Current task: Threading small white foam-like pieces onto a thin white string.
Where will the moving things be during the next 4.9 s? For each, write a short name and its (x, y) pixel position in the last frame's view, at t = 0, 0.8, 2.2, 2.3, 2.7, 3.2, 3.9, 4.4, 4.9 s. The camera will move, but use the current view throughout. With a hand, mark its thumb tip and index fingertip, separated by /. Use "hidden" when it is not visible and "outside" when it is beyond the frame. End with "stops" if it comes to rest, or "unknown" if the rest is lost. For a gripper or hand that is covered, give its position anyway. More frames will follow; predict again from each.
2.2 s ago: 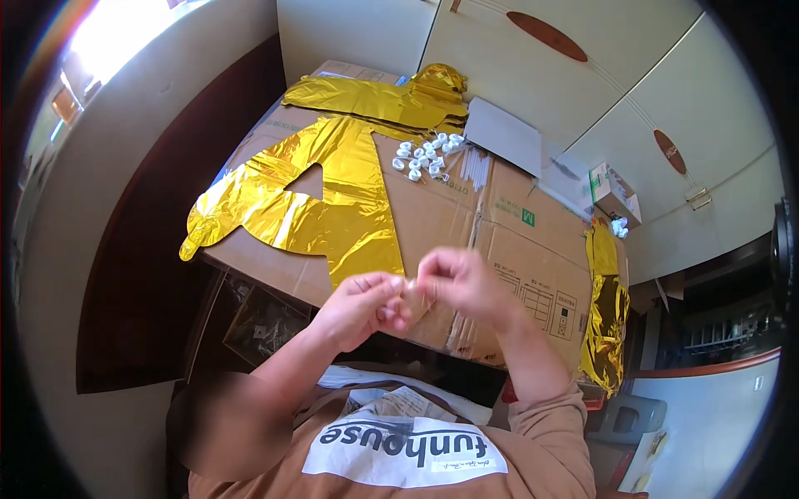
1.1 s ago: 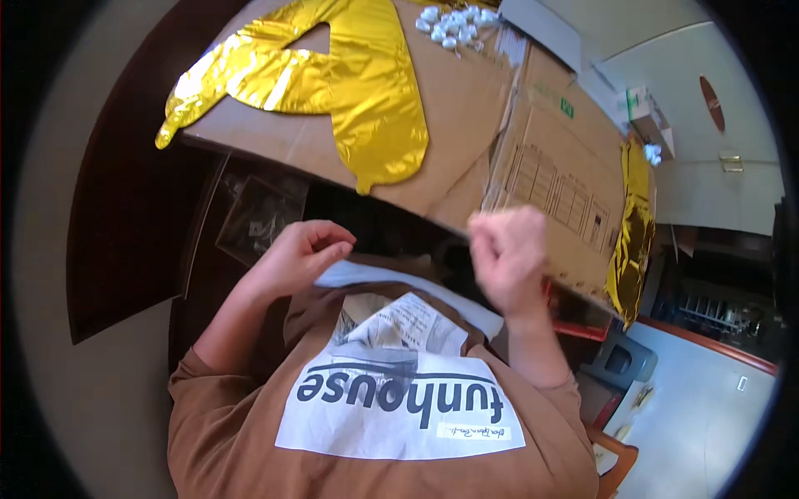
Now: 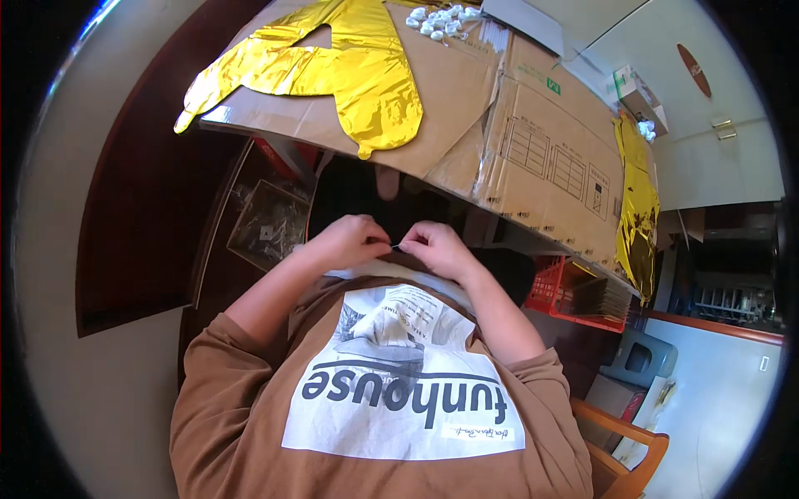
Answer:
white ribbon coil: (395, 246) (417, 170) (495, 203) (427, 97) (505, 139) (486, 184) (464, 96) (523, 181) (522, 162)
left hand: (384, 251)/(384, 245) (383, 160)/(393, 178) (483, 231)/(489, 232) (440, 108)/(450, 103) (481, 152)/(483, 149) (489, 190)/(494, 200) (471, 105)/(492, 101) (506, 184)/(505, 185) (486, 172)/(501, 172)
right hand: (403, 247)/(407, 245) (425, 207)/(424, 202) (515, 141)/(518, 139) (462, 216)/(470, 209) (546, 137)/(546, 156) (514, 115)/(519, 133) (503, 144)/(502, 152) (539, 106)/(539, 112) (554, 106)/(548, 118)

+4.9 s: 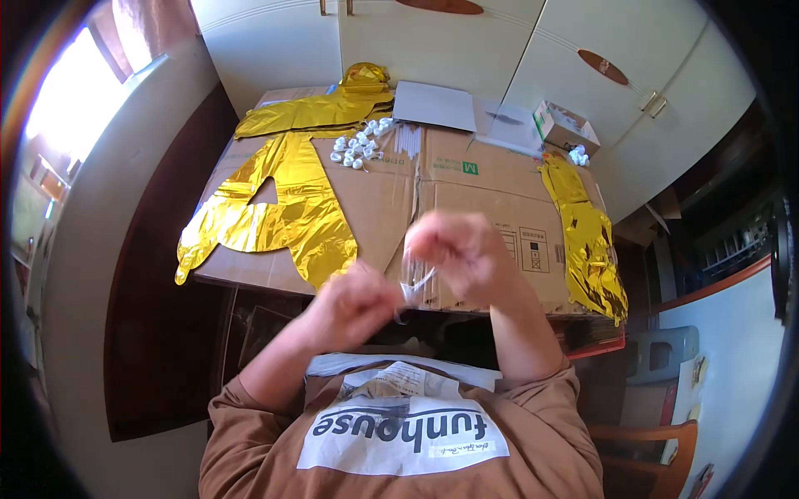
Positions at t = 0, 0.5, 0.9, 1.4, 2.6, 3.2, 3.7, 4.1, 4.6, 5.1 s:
white ribbon coil: (408, 293) (415, 287) (373, 249) (378, 251) (395, 272) (397, 281) (407, 314) (404, 314) (398, 317) (385, 176)
left hand: (393, 301)/(402, 300) (398, 293)/(409, 288) (377, 267)/(392, 257) (372, 262)/(388, 246) (388, 278)/(401, 280) (393, 296)/(396, 288) (404, 321)/(407, 324) (399, 315)/(406, 316) (390, 321)/(397, 316) (359, 286)/(360, 284)
right hand: (410, 253)/(415, 257) (409, 260)/(417, 265) (402, 285)/(408, 284) (399, 260)/(407, 264) (410, 267)/(401, 288) (410, 293)/(411, 289) (417, 326)/(416, 307) (406, 325)/(417, 307) (403, 323)/(407, 312) (387, 175)/(389, 168)

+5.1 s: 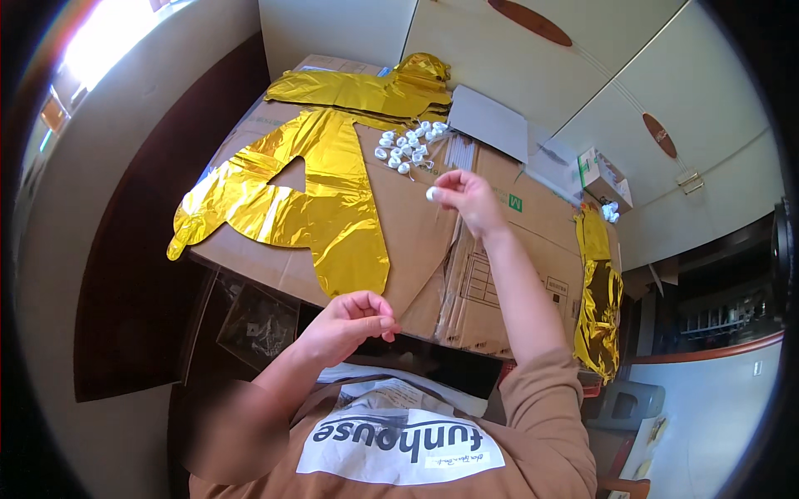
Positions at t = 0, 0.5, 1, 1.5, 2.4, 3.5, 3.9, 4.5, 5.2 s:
white ribbon coil: (432, 193) (417, 171) stops
white ribbon coil: hidden hidden hidden hidden hidden (443, 385) (421, 403) (402, 332) (476, 306)
left hand: (389, 319)/(389, 315) (372, 337)/(372, 333) (341, 362)/(341, 355) (341, 374)/(341, 366) (390, 375)/(392, 370) (419, 398)/(428, 398) (416, 424)/(424, 422) (408, 360)/(423, 371) (458, 307)/(461, 305)
right hand: (433, 192)/(437, 184) (418, 169)/(422, 169) (422, 369)/(421, 368) (384, 372)/(386, 365) (401, 363)/(391, 349) (463, 364)/(465, 365) (452, 358)/(449, 359) (443, 368)/(449, 367) (487, 338)/(486, 335)

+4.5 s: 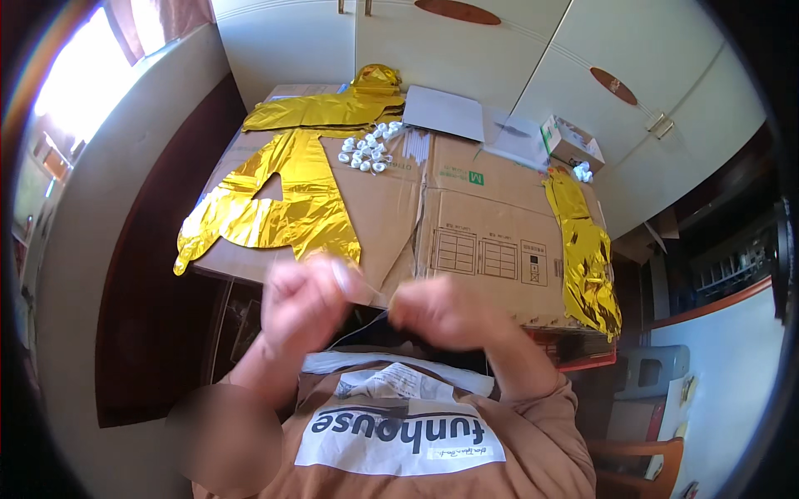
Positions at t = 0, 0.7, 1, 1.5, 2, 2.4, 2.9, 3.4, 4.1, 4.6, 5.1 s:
white ribbon coil: (343, 277) (419, 257) (432, 294) (383, 218) (373, 244) (414, 282) (393, 251) (393, 257) (402, 238) (403, 253) (418, 289)
left hand: (335, 286)/(351, 295) (406, 262)/(411, 262) (427, 300)/(437, 297) (386, 235)/(391, 241) (371, 247)/(392, 248) (402, 298)/(414, 299) (392, 269)/(409, 269) (393, 273)/(408, 272) (394, 246)/(408, 239) (396, 264)/(412, 251) (406, 317)/(422, 305)
right hand: (398, 317)/(407, 318) (428, 279)/(430, 279) (442, 247)/(445, 254) (416, 297)/(426, 298) (405, 281)/(414, 289) (416, 293)/(417, 299) (420, 296)/(423, 298) (417, 268)/(422, 278) (403, 272)/(416, 271) (414, 264)/(424, 261) (415, 302)/(425, 287)

